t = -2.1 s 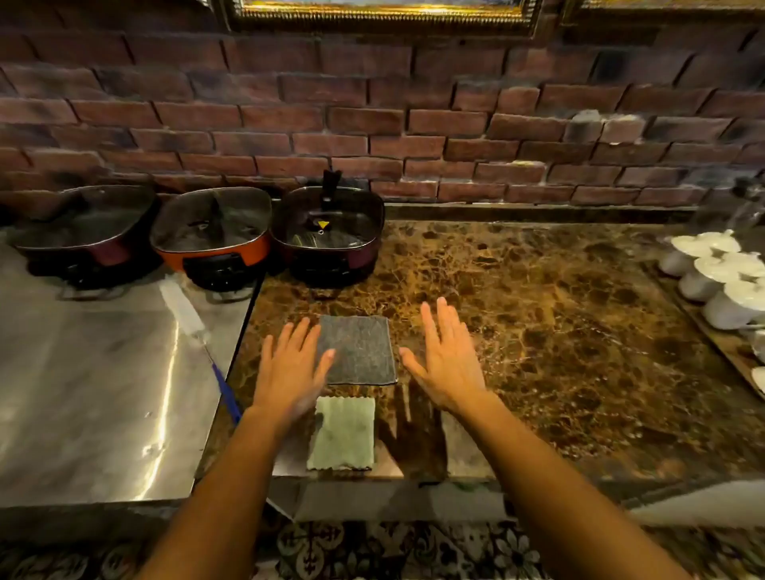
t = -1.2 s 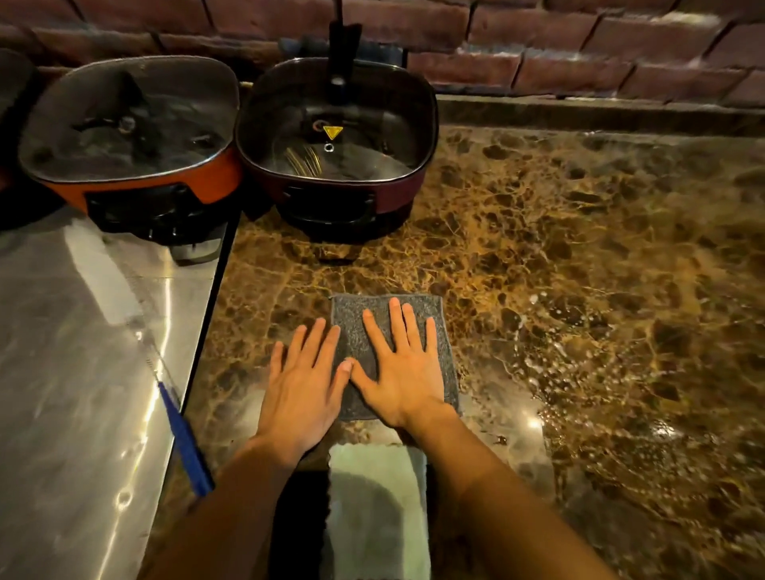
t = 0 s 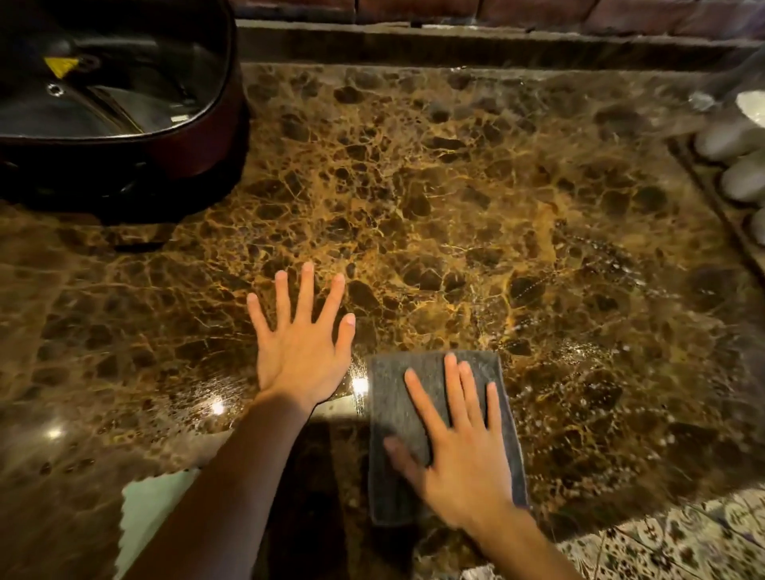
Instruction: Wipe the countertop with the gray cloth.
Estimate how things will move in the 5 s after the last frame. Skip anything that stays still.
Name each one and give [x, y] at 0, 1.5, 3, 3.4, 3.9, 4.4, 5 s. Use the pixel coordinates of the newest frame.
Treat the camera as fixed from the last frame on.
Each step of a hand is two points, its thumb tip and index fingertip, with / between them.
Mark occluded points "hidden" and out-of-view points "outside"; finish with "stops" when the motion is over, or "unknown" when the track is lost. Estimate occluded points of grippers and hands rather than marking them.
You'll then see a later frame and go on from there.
gray square cloth: [442, 437] [445, 283] [485, 234] [499, 293] [522, 465] [501, 237] [511, 351]
right hand: [390, 439]/[413, 371] [399, 281]/[426, 236] [447, 233]/[467, 200] [461, 297]/[479, 256] [477, 471]/[494, 405] [465, 235]/[483, 203] [471, 354]/[490, 304]

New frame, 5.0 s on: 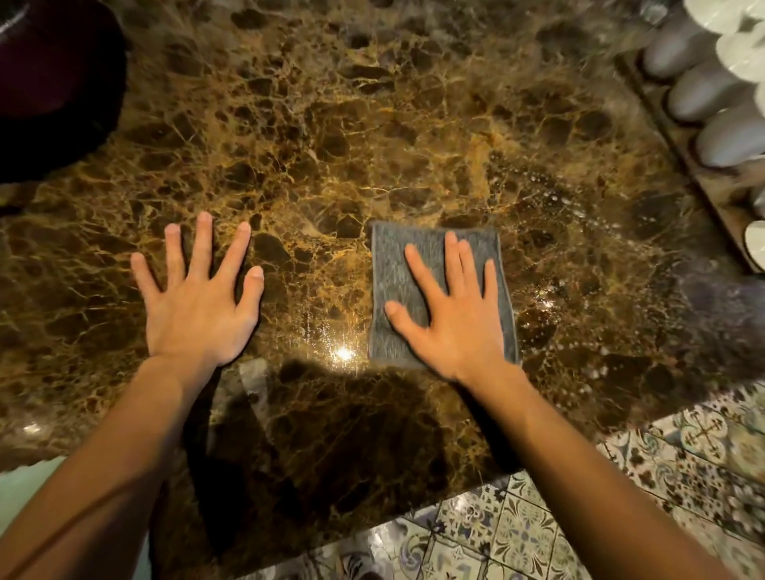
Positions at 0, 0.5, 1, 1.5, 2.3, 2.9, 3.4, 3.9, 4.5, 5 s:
gray square cloth: [441, 297] [454, 343] [466, 164] [499, 355] [514, 182] [527, 398] [561, 226] [564, 319] [561, 382] [561, 384]
left hand: [254, 268]/[239, 224] [255, 267]/[239, 226] [253, 267]/[239, 224] [255, 267]/[238, 224] [254, 267]/[239, 224] [256, 268]/[240, 227] [254, 268]/[237, 225] [254, 268]/[239, 224] [396, 304]/[379, 255] [479, 304]/[467, 260]
right hand: [391, 302]/[413, 246] [403, 343]/[425, 284] [423, 160]/[447, 130] [454, 359]/[474, 302] [473, 174]/[496, 148] [482, 400]/[505, 344] [521, 209]/[549, 184] [521, 307]/[548, 264] [514, 373]/[545, 322] [510, 374]/[542, 322]

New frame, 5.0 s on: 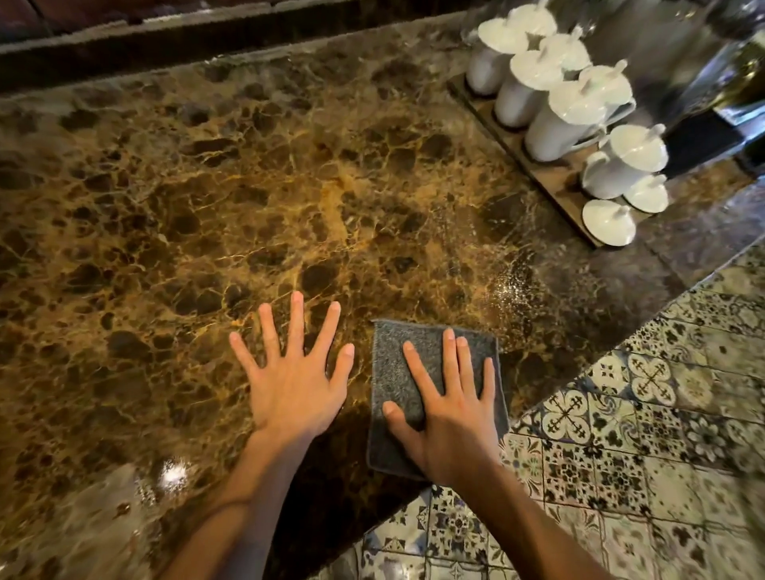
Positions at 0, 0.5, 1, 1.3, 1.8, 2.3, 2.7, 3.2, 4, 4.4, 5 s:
gray square cloth: [436, 401] [428, 255] [416, 198] [425, 265] [432, 400] [443, 195] [448, 210] [463, 370] [479, 199] [489, 354] [503, 217]
left hand: [346, 346]/[330, 305] [356, 305]/[338, 266] [356, 305]/[338, 264] [358, 305]/[340, 265] [358, 303]/[339, 266] [359, 302]/[341, 264] stops
right hand: [389, 405]/[412, 345] [387, 251]/[403, 211] [380, 200]/[391, 166] [385, 267]/[399, 224] [386, 403]/[408, 343] [405, 190]/[425, 160] [413, 208]/[432, 177] [421, 384]/[444, 326] [446, 193]/[465, 169] [449, 365]/[470, 317] [468, 212]/[480, 181]

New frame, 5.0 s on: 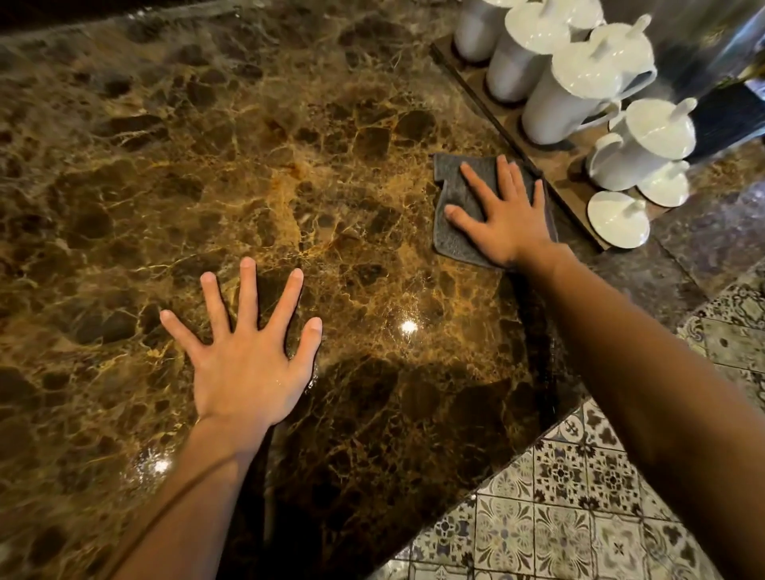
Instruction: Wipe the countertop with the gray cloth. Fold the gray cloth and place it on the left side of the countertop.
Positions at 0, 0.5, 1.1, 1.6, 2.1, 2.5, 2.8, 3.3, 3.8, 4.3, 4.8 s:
gray square cloth: [493, 213] [545, 298] [550, 356] [443, 443] outside outside outside outside outside outside outside
left hand: [315, 320]/[294, 271] [316, 321]/[293, 272] [323, 350]/[298, 299] [234, 545]/[221, 498] outside outside outside outside outside unknown
right hand: [450, 206]/[467, 167] [503, 299]/[524, 252] [519, 355]/[548, 315] [400, 456]/[445, 411] outside/[243, 579] outside outside outside outside outside outside

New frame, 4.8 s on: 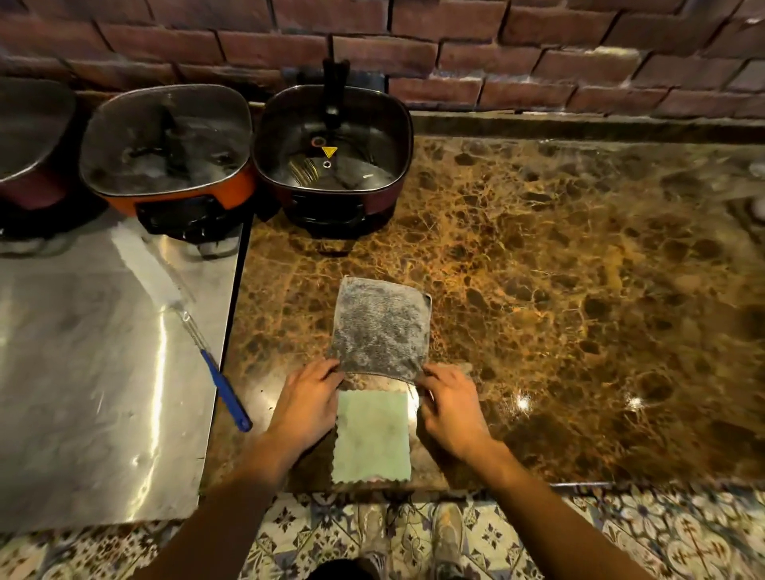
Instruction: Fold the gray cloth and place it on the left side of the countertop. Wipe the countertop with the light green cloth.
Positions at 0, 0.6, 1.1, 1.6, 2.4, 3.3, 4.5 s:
light green cloth: [372, 435] [380, 436] [515, 339] [515, 425] [508, 266] [550, 428] [574, 437]
left hand: [331, 397]/[338, 380] [353, 408]/[354, 401] [484, 352]/[488, 351] [493, 414]/[491, 417] [470, 307]/[468, 281] [491, 301]/[482, 272] [519, 318]/[503, 282]
right hand: [423, 406]/[418, 387] [408, 420]/[413, 408] [550, 355]/[539, 347] [523, 418]/[517, 394] [488, 253]/[493, 235] [526, 418]/[525, 385] [547, 426]/[553, 392]

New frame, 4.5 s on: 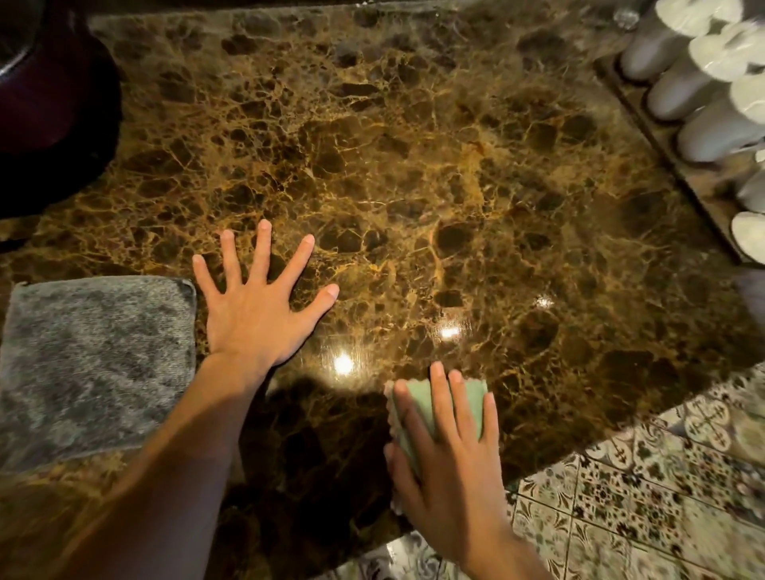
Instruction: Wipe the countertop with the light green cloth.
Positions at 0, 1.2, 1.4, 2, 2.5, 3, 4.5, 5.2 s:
light green cloth: [439, 440] [474, 344] [490, 433] [494, 180] [502, 259] [525, 356] [552, 214] [569, 344]
right hand: [397, 441]/[404, 382] [437, 338]/[443, 292] [448, 435]/[455, 378] [466, 168]/[475, 143] [469, 251]/[476, 217] [490, 344]/[498, 301] [525, 195]/[535, 172] [532, 338]/[537, 299]

